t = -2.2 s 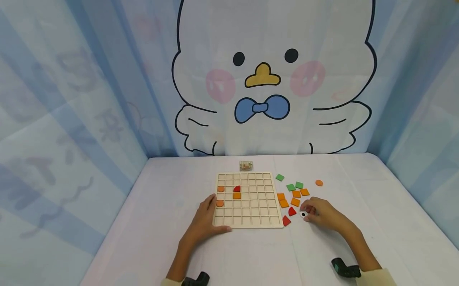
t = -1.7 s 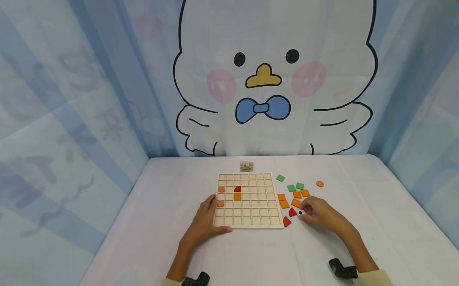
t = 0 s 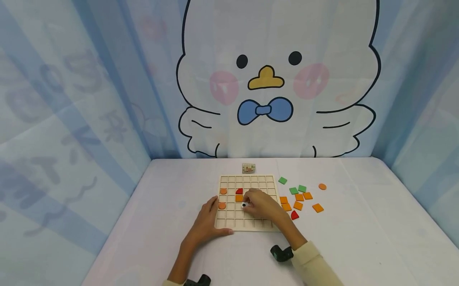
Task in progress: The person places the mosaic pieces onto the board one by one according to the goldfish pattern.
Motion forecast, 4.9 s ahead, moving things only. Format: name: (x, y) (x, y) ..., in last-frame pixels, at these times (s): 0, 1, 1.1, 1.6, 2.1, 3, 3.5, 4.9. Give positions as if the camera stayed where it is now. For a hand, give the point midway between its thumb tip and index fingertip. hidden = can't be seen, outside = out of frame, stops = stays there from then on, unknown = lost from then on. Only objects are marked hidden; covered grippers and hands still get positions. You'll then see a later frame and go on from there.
orange round piece: (322, 187) (322, 187) (322, 187) (322, 187) (322, 187) (322, 186) (322, 186) (302, 186)
right hand: (244, 205) (239, 206) (239, 206) (239, 205) (239, 204) (297, 184) (322, 186) (302, 185)

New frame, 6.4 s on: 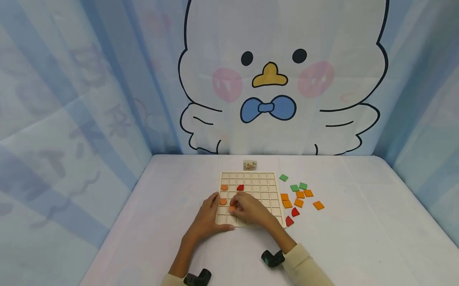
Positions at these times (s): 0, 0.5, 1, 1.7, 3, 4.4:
right hand: (233, 208) (231, 209) (232, 209) (241, 205) (290, 190) (293, 210)

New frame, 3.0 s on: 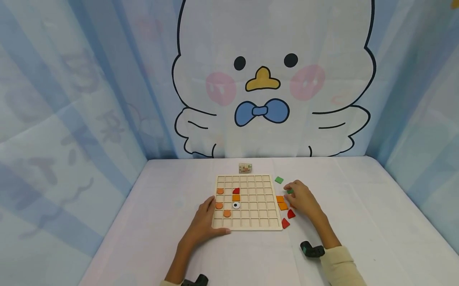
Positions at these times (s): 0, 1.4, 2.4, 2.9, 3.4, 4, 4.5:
red quarter-circle piece: (290, 214) (289, 215) (290, 213) (289, 212) (274, 209) (249, 210) (237, 211)
right hand: (285, 191) (289, 211) (291, 215) (290, 214) (275, 210) (249, 212) (237, 211)

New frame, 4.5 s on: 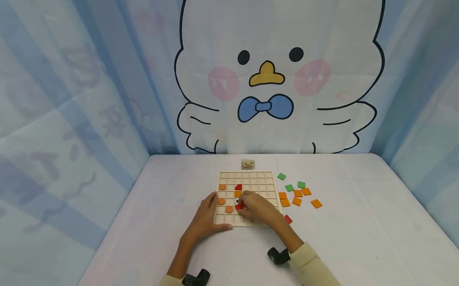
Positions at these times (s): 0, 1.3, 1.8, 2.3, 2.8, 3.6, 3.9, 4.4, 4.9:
orange square piece: (283, 195) (283, 195) (283, 195) (283, 195) (283, 195) (282, 194) (282, 195) (281, 192) (267, 193)
right hand: (239, 208) (240, 209) (241, 209) (256, 200) (279, 193) (283, 194) (283, 194) (281, 192) (267, 193)

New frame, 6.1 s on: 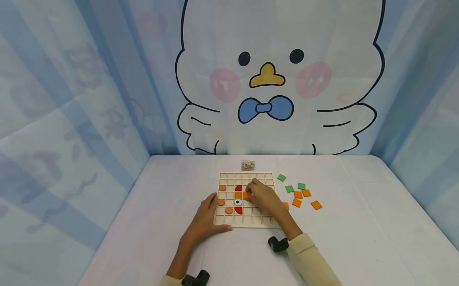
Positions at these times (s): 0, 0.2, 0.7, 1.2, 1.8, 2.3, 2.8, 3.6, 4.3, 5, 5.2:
orange square piece: (286, 206) (286, 206) (286, 206) hidden hidden (285, 206) (285, 205) (282, 200) (259, 202) (247, 203) (247, 202)
right hand: (247, 195) (247, 195) (247, 195) (250, 194) (271, 195) (282, 204) (285, 205) (282, 200) (259, 202) (247, 202) (247, 203)

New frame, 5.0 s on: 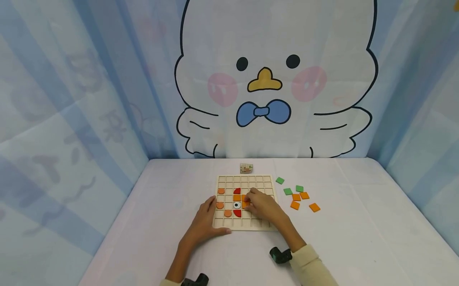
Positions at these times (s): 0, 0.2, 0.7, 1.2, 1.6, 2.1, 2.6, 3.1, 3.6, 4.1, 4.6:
orange square piece: (295, 205) (295, 205) (295, 205) (295, 205) (295, 205) (295, 205) (295, 205) (295, 205) (295, 205) (292, 204) (283, 203)
right hand: (246, 205) (246, 205) (246, 206) (246, 205) (247, 205) (264, 199) (290, 199) (294, 206) (295, 207) (292, 205) (282, 204)

